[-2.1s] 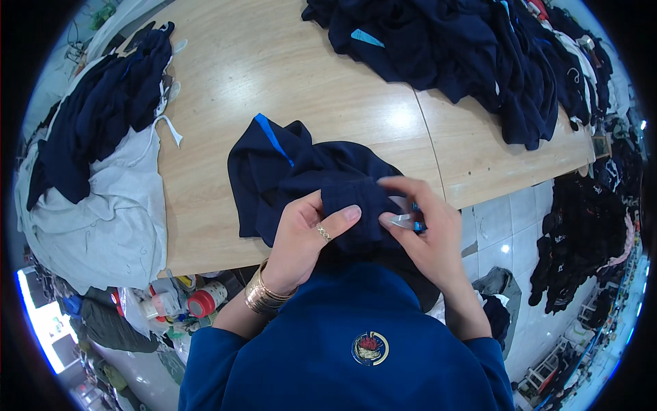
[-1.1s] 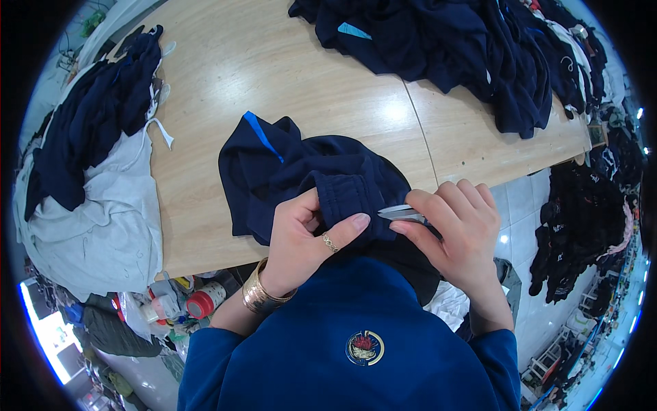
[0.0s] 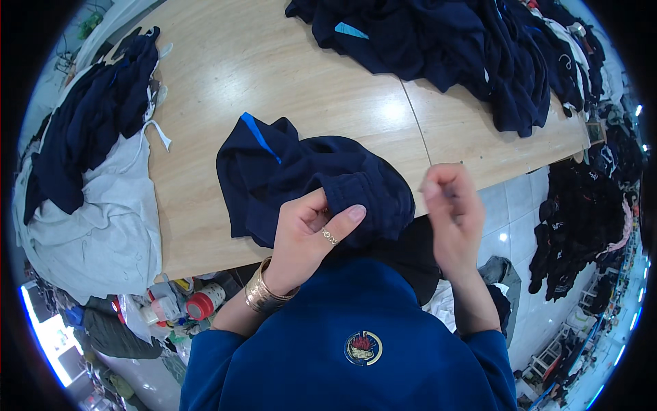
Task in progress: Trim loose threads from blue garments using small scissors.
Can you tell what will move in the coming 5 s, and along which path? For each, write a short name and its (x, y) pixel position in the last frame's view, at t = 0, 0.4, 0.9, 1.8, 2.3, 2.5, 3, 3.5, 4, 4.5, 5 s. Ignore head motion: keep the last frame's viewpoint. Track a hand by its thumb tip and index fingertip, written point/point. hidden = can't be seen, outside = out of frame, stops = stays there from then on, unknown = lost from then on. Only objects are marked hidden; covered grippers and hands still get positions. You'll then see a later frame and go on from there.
small blue-handled thread snips: (449, 197) (415, 213) (403, 214) (404, 217) (410, 212) (410, 211) (410, 212) (428, 239) (442, 216) (440, 236) (411, 215)
right hand: (415, 202)/(420, 188) (397, 228)/(415, 197) (394, 229)/(413, 206) (384, 229)/(403, 206) (395, 222)/(417, 203) (399, 219)/(418, 201) (397, 225)/(412, 203) (388, 226)/(399, 211) (406, 217)/(414, 202) (395, 235)/(415, 202) (397, 230)/(421, 207)

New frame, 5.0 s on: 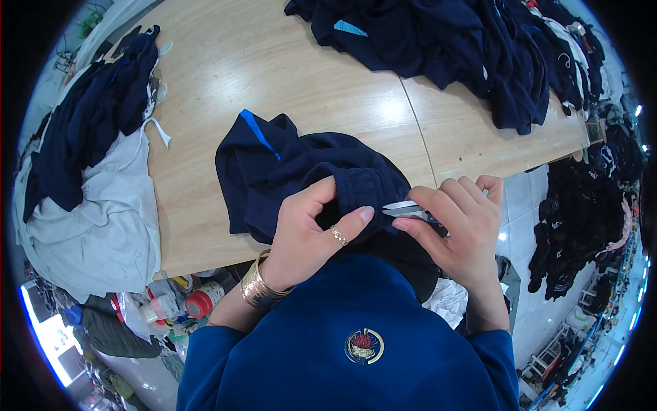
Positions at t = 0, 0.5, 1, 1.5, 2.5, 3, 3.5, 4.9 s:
navy shorts with blue stripe: (306, 175) (306, 173) (312, 173) (309, 172) (310, 150) (320, 154) (332, 149) (332, 155)
small blue-handled thread snips: (411, 210) (406, 212) (435, 206) (447, 208) (504, 173) (507, 197) (462, 209) (421, 207)
left hand: (368, 214)/(364, 191) (369, 219)/(358, 197) (369, 213)/(361, 178) (289, 174)/(291, 141) (271, 178)/(271, 158) (231, 180)/(247, 145) (331, 174)/(362, 164) (372, 204)/(353, 176)
right hand: (396, 224)/(420, 202) (395, 228)/(419, 204) (394, 213)/(404, 192) (407, 215)/(413, 202) (466, 159)/(491, 122) (472, 175)/(501, 148) (427, 197)/(446, 161) (405, 219)/(419, 187)

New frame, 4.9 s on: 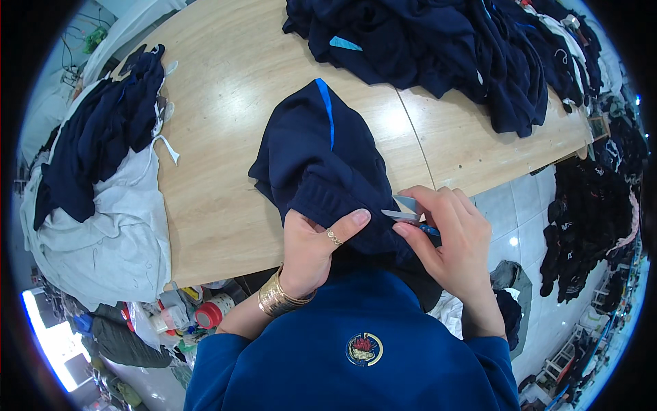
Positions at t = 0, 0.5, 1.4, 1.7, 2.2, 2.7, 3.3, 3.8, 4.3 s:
left hand: (365, 214)/(347, 188) (367, 218)/(349, 200) (368, 217)/(351, 197) (369, 214)/(354, 188) (373, 213)/(358, 185) (372, 208)/(356, 178) (375, 208)/(359, 178) (374, 208)/(360, 178) (373, 206)/(365, 187)
right hand: (399, 228)/(410, 196) (404, 223)/(412, 200) (402, 222)/(411, 200) (391, 224)/(401, 201) (396, 227)/(391, 204) (398, 224)/(410, 201) stops

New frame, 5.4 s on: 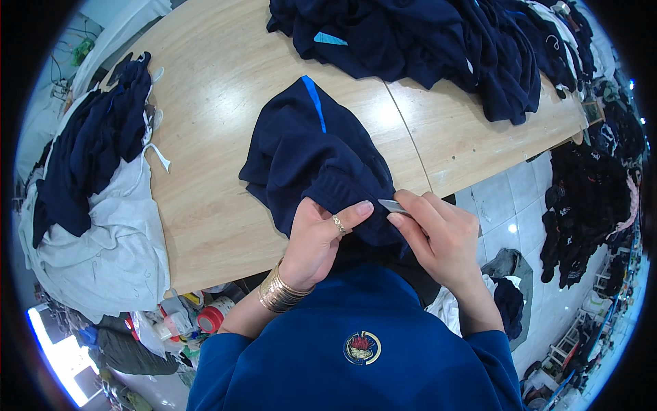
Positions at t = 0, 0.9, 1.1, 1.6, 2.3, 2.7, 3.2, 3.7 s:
navy shorts with blue stripe: (318, 164) (289, 184) (290, 184) (240, 113) (269, 155) (268, 161) (267, 170) (262, 173)
small blue-handled thread snips: (396, 208) (385, 146) (363, 114) (507, 44) (417, 179) (348, 230) (377, 151) (359, 192)
left hand: (367, 206)/(361, 182) (253, 238)/(233, 208) (254, 240)/(236, 211) (116, 225)/(111, 194) (168, 205)/(148, 201) (328, 199)/(329, 181) (273, 211)/(282, 210) (228, 240)/(228, 227)
right hand: (393, 218)/(400, 198) (368, 150)/(366, 136) (340, 124)/(350, 116) (461, 22)/(465, 16) (398, 181)/(399, 177) (336, 231)/(332, 220) (365, 156)/(368, 136) (352, 195)/(354, 181)

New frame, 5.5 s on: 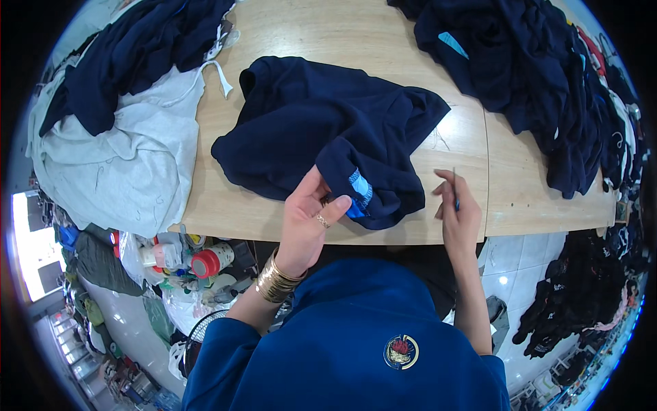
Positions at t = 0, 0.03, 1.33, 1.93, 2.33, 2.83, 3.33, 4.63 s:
navy shorts with blue stripe: (326, 139) (328, 139) (346, 135) (346, 135) (346, 135) (344, 134) (337, 139) (355, 156)
small blue-handled thread snips: (456, 193) (454, 198) (423, 214) (422, 216) (423, 215) (460, 210) (451, 191) (482, 218)
left hand: (349, 201)/(330, 151) (352, 202)/(333, 152) (397, 201)/(371, 149) (397, 202)/(369, 148) (399, 203)/(367, 148) (384, 192)/(337, 132) (333, 194)/(299, 131) (415, 202)/(413, 201)
right hand: (440, 191)/(439, 176) (439, 195)/(437, 177) (412, 218)/(427, 207) (412, 218)/(425, 213) (414, 217)/(426, 214) (434, 211)/(439, 195) (436, 194)/(434, 186) (460, 215)/(474, 196)

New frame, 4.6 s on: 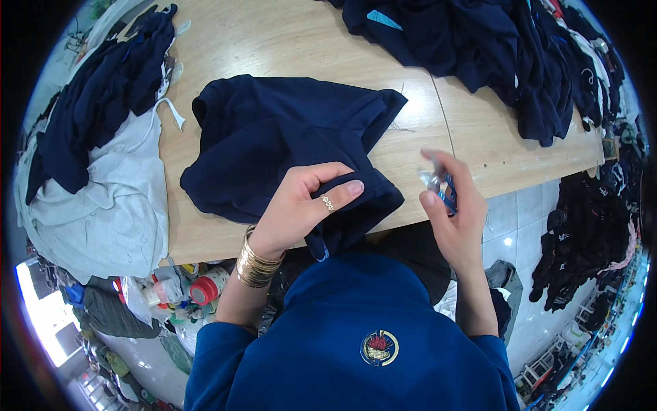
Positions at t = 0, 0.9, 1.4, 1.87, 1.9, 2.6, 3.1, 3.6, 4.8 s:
small blue-handled thread snips: (441, 188) (411, 201) (409, 200) (421, 220) (414, 222) (415, 200) (402, 196) (431, 187) (437, 237)
left hand: (360, 187)/(362, 187) (366, 193)/(367, 188) (370, 197)/(368, 191) (373, 195)/(373, 192) (373, 196)/(373, 194) (365, 183)/(373, 180) (366, 185)/(376, 183) (359, 190)/(367, 181) (277, 216)/(278, 222)
right hand: (416, 190)/(428, 166) (399, 209)/(417, 191) (401, 207)/(418, 192) (400, 207)/(402, 190) (402, 208)/(399, 191) (397, 205)/(415, 191) (391, 200)/(409, 190) (399, 190)/(401, 169) (408, 220)/(418, 214)

